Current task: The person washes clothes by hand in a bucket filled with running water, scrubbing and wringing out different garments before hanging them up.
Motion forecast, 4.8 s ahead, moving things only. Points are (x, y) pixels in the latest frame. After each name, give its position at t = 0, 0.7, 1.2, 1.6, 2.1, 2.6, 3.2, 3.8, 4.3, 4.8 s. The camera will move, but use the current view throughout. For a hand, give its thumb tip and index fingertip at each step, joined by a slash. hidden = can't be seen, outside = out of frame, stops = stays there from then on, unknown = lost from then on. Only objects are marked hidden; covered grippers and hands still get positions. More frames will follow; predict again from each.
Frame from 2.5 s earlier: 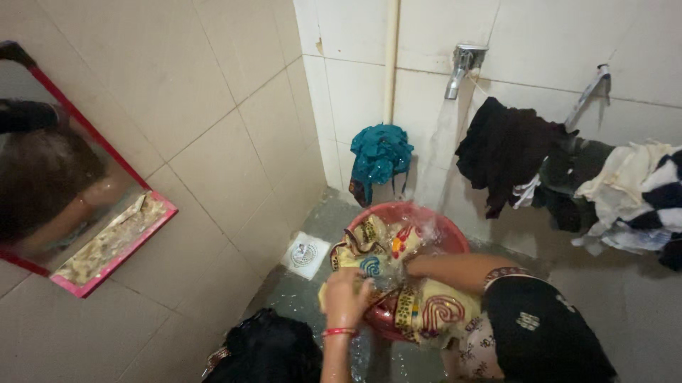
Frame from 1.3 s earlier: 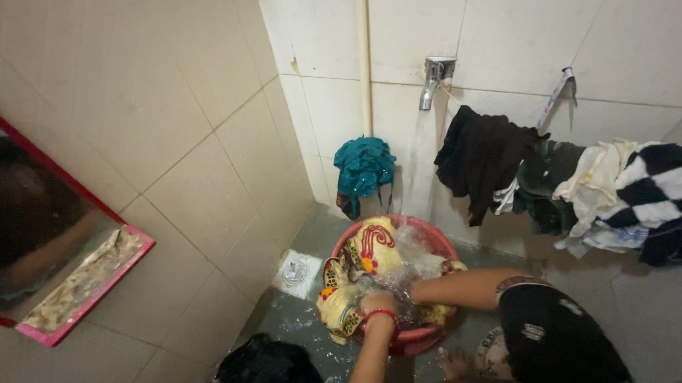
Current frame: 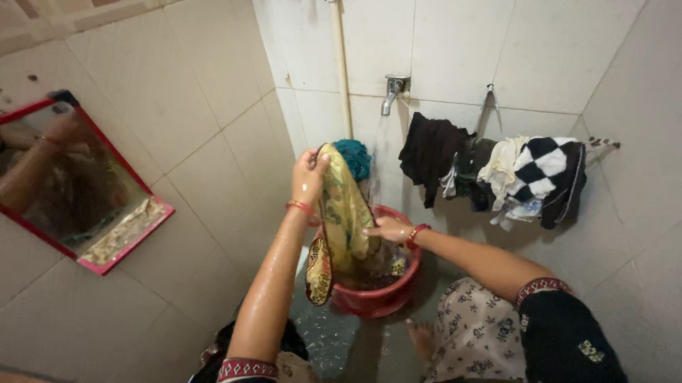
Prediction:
yellow patterned cloth with dark border: (343, 221) (355, 243) (364, 245) (372, 250) (368, 247) (376, 265) (364, 239) (356, 253) (330, 211) (337, 235)
left hand: (327, 157)/(326, 153) (344, 241)/(339, 227) (362, 276)/(359, 255) (369, 272)/(365, 256) (371, 267)/(366, 254) (360, 255)/(352, 244) (374, 270)/(364, 265) (345, 250)/(341, 254) (268, 164)/(274, 164) (283, 178)/(292, 176)
right hand: (366, 231)/(370, 234) (363, 210)/(357, 200) (365, 257)/(356, 251) (365, 261)/(363, 259) (384, 267)/(387, 264) (378, 242)/(381, 242) (361, 261)/(360, 269) (364, 254)/(345, 249) (371, 137)/(368, 137) (363, 221)/(372, 220)

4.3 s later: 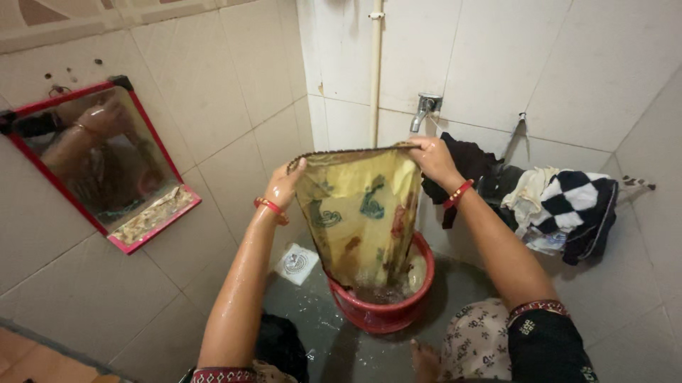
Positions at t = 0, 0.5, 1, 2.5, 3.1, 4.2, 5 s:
yellow patterned cloth with dark border: (358, 218) (357, 244) (367, 242) (382, 254) (379, 258) (370, 250) (382, 261)
left hand: (306, 165)/(309, 166) (314, 181)/(322, 180) (342, 216)/(334, 211) (379, 293)/(376, 285) (358, 245)/(360, 239) (350, 192)/(350, 187) (381, 289)/(377, 284)
right hand: (407, 152)/(403, 152) (383, 234)/(392, 234) (394, 184)/(390, 191) (383, 291)/(374, 282) (378, 255)/(377, 252) (387, 248)/(390, 249) (380, 290)/(384, 287)

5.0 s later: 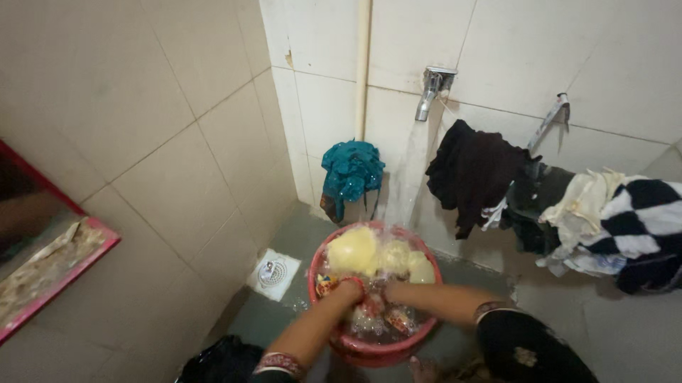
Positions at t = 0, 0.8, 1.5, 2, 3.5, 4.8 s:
yellow patterned cloth with dark border: (373, 268) (357, 270) (356, 256) (363, 268) (367, 262) (366, 262)
left hand: (374, 306)/(368, 298) (328, 193)/(332, 191) (309, 184)/(322, 182) (355, 220)/(360, 222) (352, 213)/(354, 218) (378, 289)/(373, 280)
right hand: (372, 302)/(376, 296) (366, 245)/(360, 236) (372, 224)/(374, 210) (360, 205)/(364, 210) (408, 168)/(405, 172) (365, 290)/(373, 292)

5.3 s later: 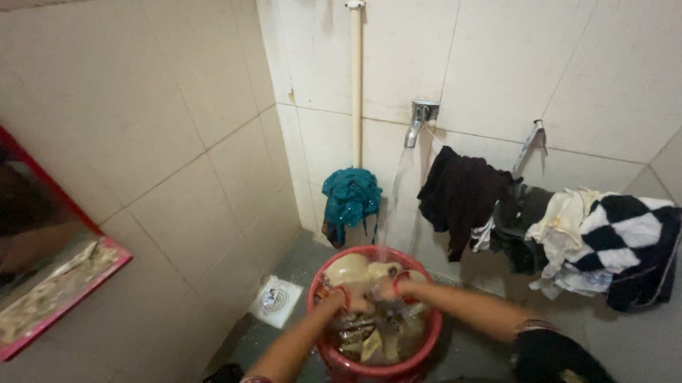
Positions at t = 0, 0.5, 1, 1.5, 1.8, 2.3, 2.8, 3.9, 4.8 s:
yellow patterned cloth with dark border: (371, 296) (357, 283) (361, 278) (359, 293) (347, 281) (358, 304) (361, 295) (346, 282) (344, 269)
left hand: (372, 306)/(375, 293) (320, 231)/(316, 231) (335, 228)/(341, 212) (345, 226)/(340, 230) (306, 210)/(301, 215) (358, 276)/(360, 270) (383, 308)/(372, 296) (305, 200)/(298, 207) (284, 198)/(283, 200)
right hand: (369, 295)/(379, 301) (380, 261)/(378, 256) (358, 212)/(361, 214) (354, 238)/(353, 227) (378, 264)/(377, 259) (372, 292)/(368, 288) (375, 323)/(377, 323) (388, 284)/(384, 276) (395, 190)/(388, 200)

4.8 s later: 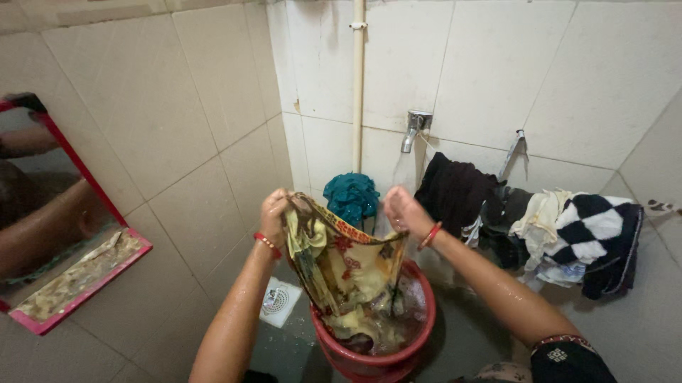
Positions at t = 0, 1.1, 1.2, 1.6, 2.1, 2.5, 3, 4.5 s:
yellow patterned cloth with dark border: (346, 266) (345, 263) (346, 271) (344, 278) (353, 264) (353, 272) (334, 259) (345, 288)
left hand: (292, 201)/(291, 203) (314, 209)/(315, 212) (322, 212)/(323, 213) (321, 208)/(325, 204) (336, 217)/(319, 187) (357, 231)/(345, 203) (315, 204)/(310, 202) (335, 267)/(337, 245)
right hand: (392, 194)/(386, 203) (371, 198)/(369, 199) (358, 199)/(361, 202) (320, 245)/(336, 206) (351, 221)/(360, 197) (340, 224)/(346, 204) (355, 279)/(360, 260) (352, 308)/(356, 306)

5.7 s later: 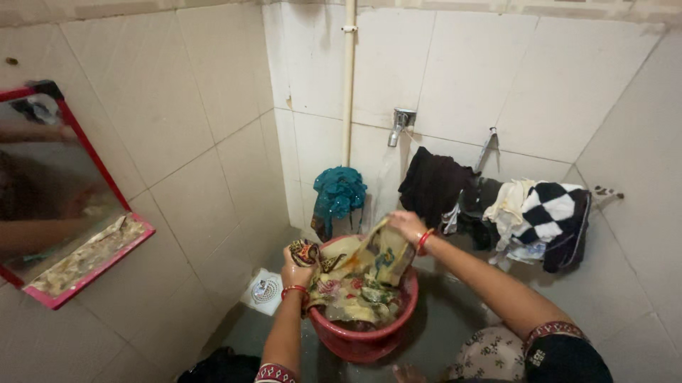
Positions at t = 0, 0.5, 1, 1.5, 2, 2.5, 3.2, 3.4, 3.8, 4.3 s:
yellow patterned cloth with dark border: (354, 277) (346, 282) (331, 285) (344, 280) (360, 286) (344, 284) (346, 288) (342, 284) (347, 284) (346, 281)
left hand: (317, 258)/(295, 247) (303, 261)/(284, 253) (298, 258)/(288, 253) (332, 255)/(329, 244) (354, 256)/(350, 245) (328, 242)/(321, 235) (334, 257)/(332, 247) (328, 254)/(322, 240) (331, 263)/(329, 233) (323, 250)/(318, 235)
right hand: (388, 222)/(385, 218) (368, 258)/(363, 252) (328, 255)/(328, 251) (330, 235)/(330, 230) (358, 247)/(354, 240) (343, 255)/(341, 247) (338, 242)/(336, 240) (344, 253)/(338, 244) (342, 240)/(339, 233) (360, 264)/(355, 259)

